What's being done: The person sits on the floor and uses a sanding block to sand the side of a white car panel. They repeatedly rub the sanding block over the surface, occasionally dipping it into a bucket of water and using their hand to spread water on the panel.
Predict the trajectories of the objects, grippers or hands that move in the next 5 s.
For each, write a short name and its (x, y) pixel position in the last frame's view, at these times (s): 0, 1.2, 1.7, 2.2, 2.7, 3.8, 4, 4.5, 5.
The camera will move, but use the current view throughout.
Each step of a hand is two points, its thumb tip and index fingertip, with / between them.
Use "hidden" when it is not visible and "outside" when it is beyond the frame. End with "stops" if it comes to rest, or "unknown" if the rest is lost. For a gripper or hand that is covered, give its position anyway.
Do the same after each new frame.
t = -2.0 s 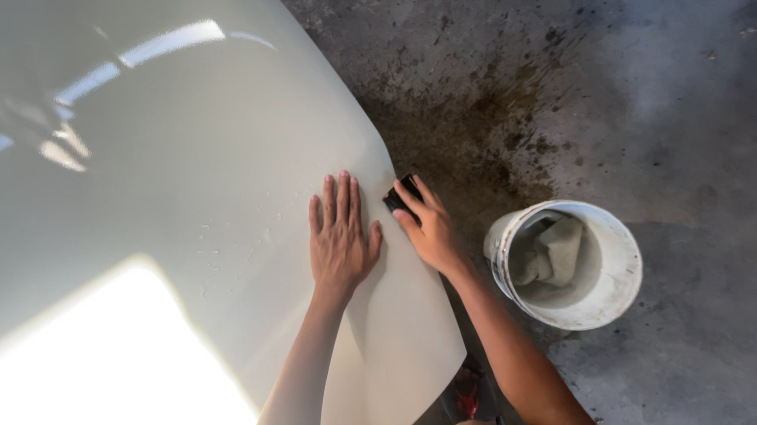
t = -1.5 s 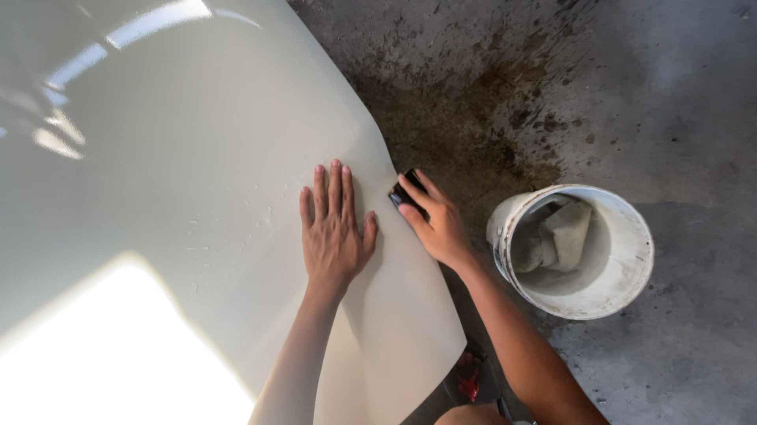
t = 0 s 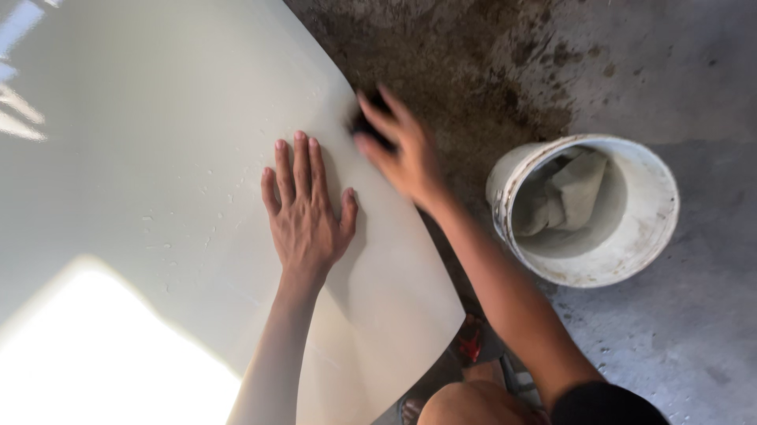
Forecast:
black sanding block: (374, 122) (431, 217) (447, 248) (470, 293) (457, 269) (321, 54) (380, 156) (381, 157) (402, 175)
left hand: (347, 189)/(308, 141) (350, 181)/(312, 128) (349, 181)/(316, 128) (351, 184)/(318, 130) (351, 186)/(317, 131) (348, 182)/(302, 130) (347, 184)/(305, 128) (344, 181)/(305, 129) (345, 174)/(301, 119)
right hand: (363, 146)/(367, 107) (407, 222)/(409, 185) (433, 260)/(434, 218) (454, 313)/(457, 272) (445, 296)/(446, 255) (309, 80)/(313, 38) (353, 161)/(356, 117) (355, 162)/(358, 120) (399, 191)/(396, 154)

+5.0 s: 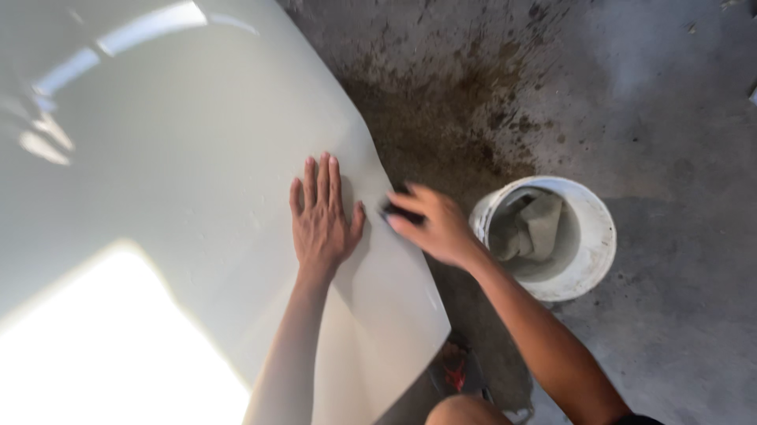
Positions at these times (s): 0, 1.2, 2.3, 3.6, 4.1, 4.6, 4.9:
black sanding block: (403, 209) (336, 97) (266, 236) (513, 214) (488, 160) (295, 215) (303, 197)
left hand: (358, 203)/(329, 156) (329, 212)/(316, 165) (223, 352)/(185, 338) (222, 324)/(184, 307) (224, 321)/(188, 304) (224, 342)/(185, 322) (222, 341)/(179, 325)
right hand: (401, 220)/(399, 193) (326, 124)/(328, 90) (276, 253)/(253, 240) (491, 194)/(480, 205) (497, 146)/(472, 144) (304, 231)/(291, 216) (297, 223)/(290, 204)

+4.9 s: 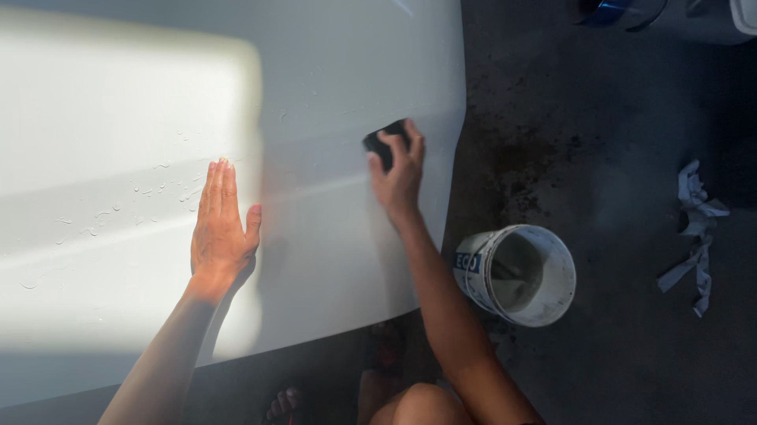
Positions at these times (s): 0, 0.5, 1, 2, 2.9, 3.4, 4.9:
black sanding block: (389, 144) (458, 129) (421, 162) (346, 184) (361, 200) (338, 182) (419, 167)
left hand: (257, 202)/(226, 164) (258, 203)/(226, 164) (254, 202)/(223, 165) (244, 190)/(216, 153) (245, 184)/(225, 148) (252, 186)/(231, 150) (257, 191)/(243, 157)
right hand: (367, 160)/(376, 142) (438, 126)/(452, 114) (404, 181)/(405, 161) (337, 195)/(349, 170) (392, 184)/(360, 175) (322, 194)/(333, 170) (400, 172)/(411, 153)

